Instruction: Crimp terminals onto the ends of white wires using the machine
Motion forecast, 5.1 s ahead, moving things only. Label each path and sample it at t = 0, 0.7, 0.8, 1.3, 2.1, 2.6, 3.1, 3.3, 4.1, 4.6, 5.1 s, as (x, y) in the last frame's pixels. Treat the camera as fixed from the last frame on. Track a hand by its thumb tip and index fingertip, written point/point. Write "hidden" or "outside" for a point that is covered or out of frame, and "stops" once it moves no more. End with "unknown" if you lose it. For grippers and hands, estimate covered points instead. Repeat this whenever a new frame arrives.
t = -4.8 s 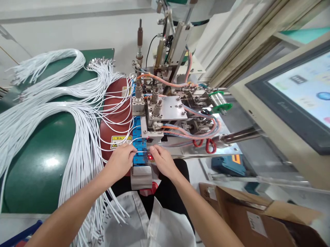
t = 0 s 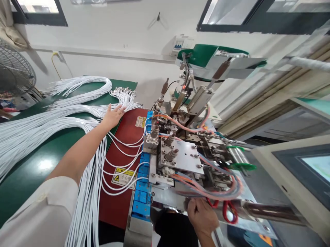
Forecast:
white wire: hidden hidden outside outside (147, 220) (144, 218) (142, 219) (141, 219) (141, 219) (140, 214) (140, 219)
right hand: (193, 199)/(192, 201) (198, 203)/(197, 211) (206, 211)/(204, 220) outside (154, 228)/(145, 214) (157, 217)/(153, 223) (153, 220)/(151, 224) (152, 219)/(151, 227) (153, 221)/(153, 229) (150, 216)/(146, 221) (150, 219)/(150, 226)

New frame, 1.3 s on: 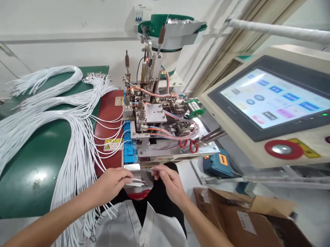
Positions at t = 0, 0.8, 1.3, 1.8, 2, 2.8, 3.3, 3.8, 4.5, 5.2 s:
white wire: (130, 181) (132, 158) (130, 157) (128, 159) (129, 159) (128, 159) (127, 156) (128, 160) (128, 156) (129, 151)
left hand: (130, 179)/(134, 182) (132, 158)/(136, 152) (134, 160)/(137, 158) (132, 159)/(137, 164) (131, 159)/(134, 161) (132, 160)/(134, 165) (130, 157)/(130, 161) (131, 162)/(133, 165) (131, 157)/(131, 161) (125, 153)/(129, 154)
right hand: (160, 171)/(152, 172) (138, 162)/(131, 157) (138, 154)/(136, 158) (136, 157)/(136, 160) (136, 157)/(136, 162) (136, 158)/(137, 161) (134, 155)/(132, 159) (135, 158)/(135, 162) (134, 154)/(134, 157) (141, 151)/(140, 155)

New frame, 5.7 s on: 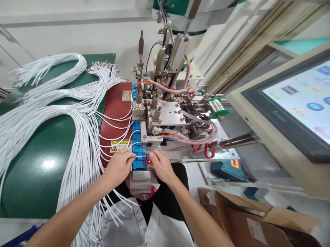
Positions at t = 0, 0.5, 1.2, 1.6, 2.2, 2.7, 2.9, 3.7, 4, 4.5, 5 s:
white wire: (138, 156) (135, 152) (124, 156) stops
white wire: hidden hidden (139, 199) (149, 173) (147, 173) (145, 165) (145, 166) (145, 168) (143, 166) (144, 164) (139, 157)
left hand: (133, 157)/(138, 157) (131, 159)/(135, 154) (138, 195)/(140, 200) (148, 174)/(153, 174) (151, 174)/(148, 169) (145, 165)/(147, 165) (146, 166)/(147, 167) (147, 170)/(146, 172) (145, 168)/(144, 170) (145, 165)/(144, 167) (134, 157)/(137, 158)
right hand: (150, 153)/(151, 161) (156, 149)/(155, 159) (164, 157)/(161, 167) (160, 168)/(157, 170) (151, 168)/(151, 171) (154, 162)/(151, 165) (151, 163)/(151, 166) (151, 168)/(153, 172) (150, 165)/(152, 172) (150, 163)/(149, 165) (150, 155)/(150, 159)

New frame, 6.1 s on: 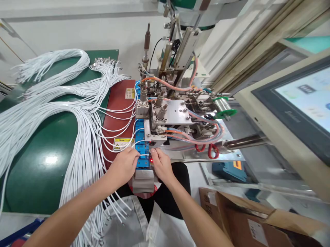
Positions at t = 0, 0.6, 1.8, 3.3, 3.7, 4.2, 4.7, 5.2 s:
white wire: (141, 155) (129, 152) stops
white wire: hidden (137, 186) (150, 165) (149, 166) (149, 163) stops
left hand: (137, 156)/(140, 158) (137, 184)/(136, 188) (154, 167)/(157, 167) (152, 168)/(152, 169) (152, 165)/(151, 167) (151, 164)/(149, 166) stops
right hand: (153, 150)/(155, 160) (173, 148)/(167, 156) (159, 164)/(159, 163) (157, 164)/(158, 169) (156, 161)/(154, 164) (155, 160)/(155, 165) (154, 162)/(156, 167) (153, 162)/(153, 168)

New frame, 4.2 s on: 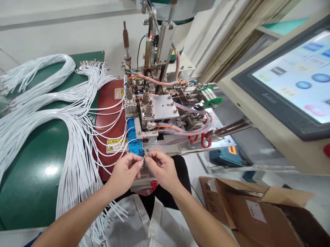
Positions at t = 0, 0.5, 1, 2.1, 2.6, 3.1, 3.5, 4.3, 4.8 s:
white wire: (140, 161) (139, 162) (138, 161) (134, 154) (135, 154) (129, 148) (121, 155) stops
white wire: hidden hidden hidden hidden hidden hidden (121, 203) (144, 168) (142, 166)
left hand: (143, 161)/(142, 163) (143, 163)/(143, 164) (142, 164)/(142, 165) (130, 155)/(133, 156) (130, 155)/(134, 157) (130, 158)/(133, 154) (116, 207)/(118, 213) (145, 169)/(147, 157) (145, 167)/(147, 165)
right hand: (147, 157)/(147, 162) (146, 160)/(148, 164) (145, 159)/(145, 166) (146, 152)/(146, 156) (145, 148)/(149, 157) (156, 144)/(153, 153) (165, 146)/(159, 157) (152, 163)/(150, 164) (151, 162)/(148, 162)

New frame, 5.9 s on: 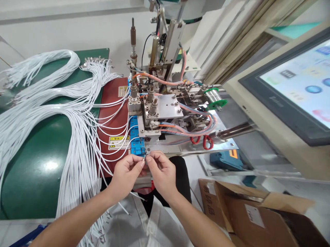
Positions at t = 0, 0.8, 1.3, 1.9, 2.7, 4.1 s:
white wire: (141, 161) (140, 162) (140, 160) (140, 160) (139, 153) (139, 152)
left hand: (144, 162)/(144, 164) (142, 165)/(146, 165) (142, 161)/(142, 163) (141, 161)/(146, 157) (135, 154)/(141, 154) (132, 153)/(138, 154)
right hand: (149, 157)/(149, 161) (148, 161)/(149, 165) (147, 158)/(146, 165) (150, 157)/(149, 161) (151, 152)/(149, 156) (150, 146)/(151, 154)

